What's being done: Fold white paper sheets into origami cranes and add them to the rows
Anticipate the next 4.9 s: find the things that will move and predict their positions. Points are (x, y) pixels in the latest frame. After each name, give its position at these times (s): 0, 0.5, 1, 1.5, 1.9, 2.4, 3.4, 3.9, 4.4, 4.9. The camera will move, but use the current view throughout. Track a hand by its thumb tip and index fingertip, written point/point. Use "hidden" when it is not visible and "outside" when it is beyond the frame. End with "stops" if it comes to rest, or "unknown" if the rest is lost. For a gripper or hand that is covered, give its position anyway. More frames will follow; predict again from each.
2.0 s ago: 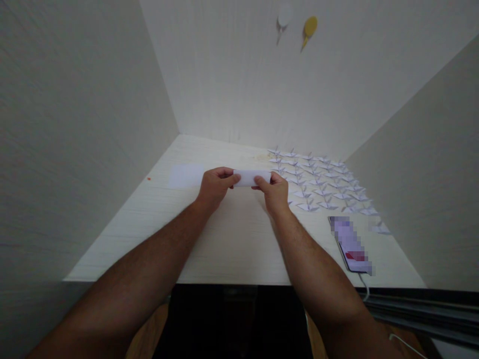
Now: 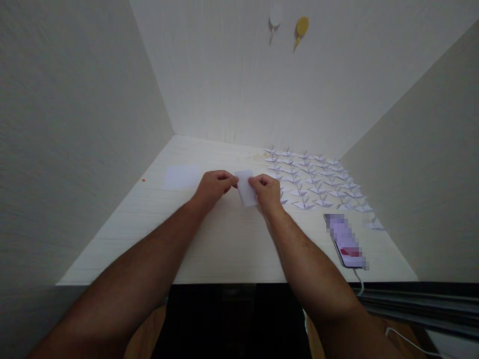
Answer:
folded white paper sheet: (245, 188) (244, 189) (243, 188) (245, 185) (246, 185) (249, 182) (247, 179) (242, 187) (241, 191) (241, 186)
left hand: (240, 178)/(236, 184) (239, 176)/(236, 180) (239, 176)/(237, 179) (248, 184)/(242, 185) (250, 188)/(243, 186) (249, 193)/(245, 187) (243, 181)/(240, 183) (238, 182)/(239, 184) (240, 184)/(240, 188) (235, 178)/(234, 181)
right hand: (250, 177)/(252, 185) (246, 179)/(248, 187) (248, 178)/(249, 186) (251, 177)/(250, 184) (253, 175)/(253, 184) (255, 173)/(255, 181) (254, 171)/(252, 178) (247, 178)/(250, 170) (243, 184)/(244, 186) (247, 179)/(247, 183)

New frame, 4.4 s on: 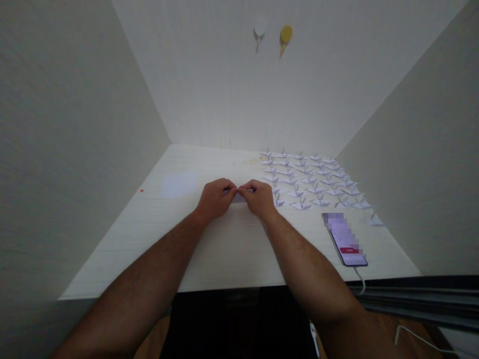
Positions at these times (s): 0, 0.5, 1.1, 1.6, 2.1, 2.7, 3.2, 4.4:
folded white paper sheet: (238, 196) (238, 191) (227, 189) (225, 204) (226, 201) (234, 196) stops
left hand: (237, 189)/(237, 193) (231, 184)/(231, 187) (223, 177)/(220, 178) (227, 188)/(227, 188) (231, 190)/(228, 191) (233, 190)/(233, 188) (234, 192)/(233, 191) (232, 188)/(232, 191)
right hand: (239, 189)/(240, 191) (243, 183)/(243, 188) (244, 185)/(236, 182) (233, 204)/(228, 199) (233, 203)/(237, 205) (239, 192)/(243, 193) stops

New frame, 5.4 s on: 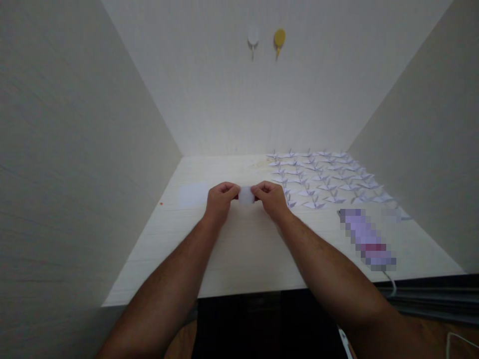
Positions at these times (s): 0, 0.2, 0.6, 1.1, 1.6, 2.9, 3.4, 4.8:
folded white paper sheet: (245, 194) (247, 195) (244, 195) (243, 193) (241, 189) (246, 197) (245, 202) (238, 208)
right hand: (251, 188)/(253, 193) (252, 187)/(255, 194) (247, 191)/(252, 200) (246, 192)/(246, 200) (249, 191)/(248, 199) (254, 190)/(251, 197) (251, 194)/(249, 199) (249, 202)/(245, 200)

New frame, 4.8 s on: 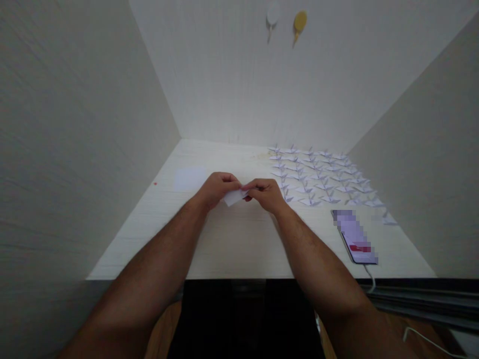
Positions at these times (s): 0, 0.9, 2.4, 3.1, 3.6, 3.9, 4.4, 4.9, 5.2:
folded white paper sheet: (235, 196) (236, 196) (232, 201) (232, 199) (229, 192) (229, 193) (226, 188) (247, 188) (246, 189)
left hand: (242, 186)/(239, 188) (241, 186)/(237, 188) (241, 193)/(238, 195) (240, 189)/(236, 191) (233, 182)/(228, 184) (234, 183)/(228, 185) (235, 181)/(236, 181) (243, 187)/(240, 188) (241, 188)/(239, 192)
right hand: (247, 191)/(243, 189) (244, 189)/(246, 195) (241, 193)/(247, 205) (241, 192)/(246, 204) (244, 185)/(245, 201) (243, 189)/(244, 202) (244, 184)/(243, 203) (249, 182)/(249, 189) (248, 183)/(248, 190)

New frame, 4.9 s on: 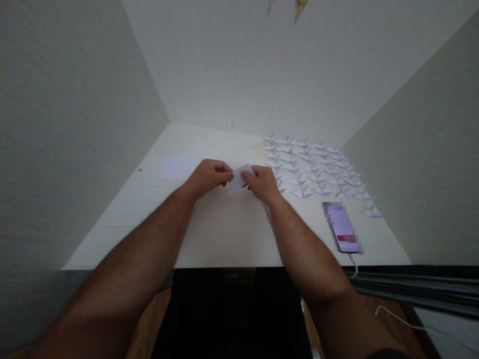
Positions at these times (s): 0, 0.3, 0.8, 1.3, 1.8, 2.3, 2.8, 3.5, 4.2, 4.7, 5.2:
folded white paper sheet: (239, 177) (239, 179) (233, 183) (231, 183) (233, 181) (232, 183) (231, 185) (229, 187) (229, 186) (230, 188) (230, 181)
right hand: (242, 172)/(242, 179) (241, 173)/(241, 180) (241, 176)/(233, 173) (242, 179)/(234, 176) (241, 173)/(236, 171) (237, 181)/(241, 186) (233, 178)/(238, 186) (233, 181)/(240, 194) (236, 181)/(242, 193) (233, 181)/(243, 196) (237, 178)/(237, 189)

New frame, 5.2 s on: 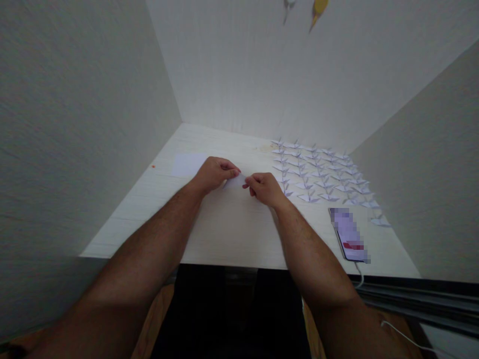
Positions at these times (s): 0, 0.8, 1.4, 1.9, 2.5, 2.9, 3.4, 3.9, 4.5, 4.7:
folded white paper sheet: (237, 182) (247, 175) (247, 174) (249, 166) (253, 167) (252, 172) (249, 164) (246, 170) stops
left hand: (240, 174)/(237, 173) (246, 177)/(247, 172) (246, 177)/(247, 170) (246, 170)/(244, 164) (248, 173)/(242, 170) (248, 171)/(246, 169) (244, 168)/(238, 162) (250, 173)/(245, 168) stops
right hand: (245, 178)/(244, 190) (248, 173)/(250, 167) (250, 173)/(251, 166) (253, 173)/(249, 171) (245, 173)/(245, 170) (245, 177)/(244, 173) (252, 168)/(253, 169) stops

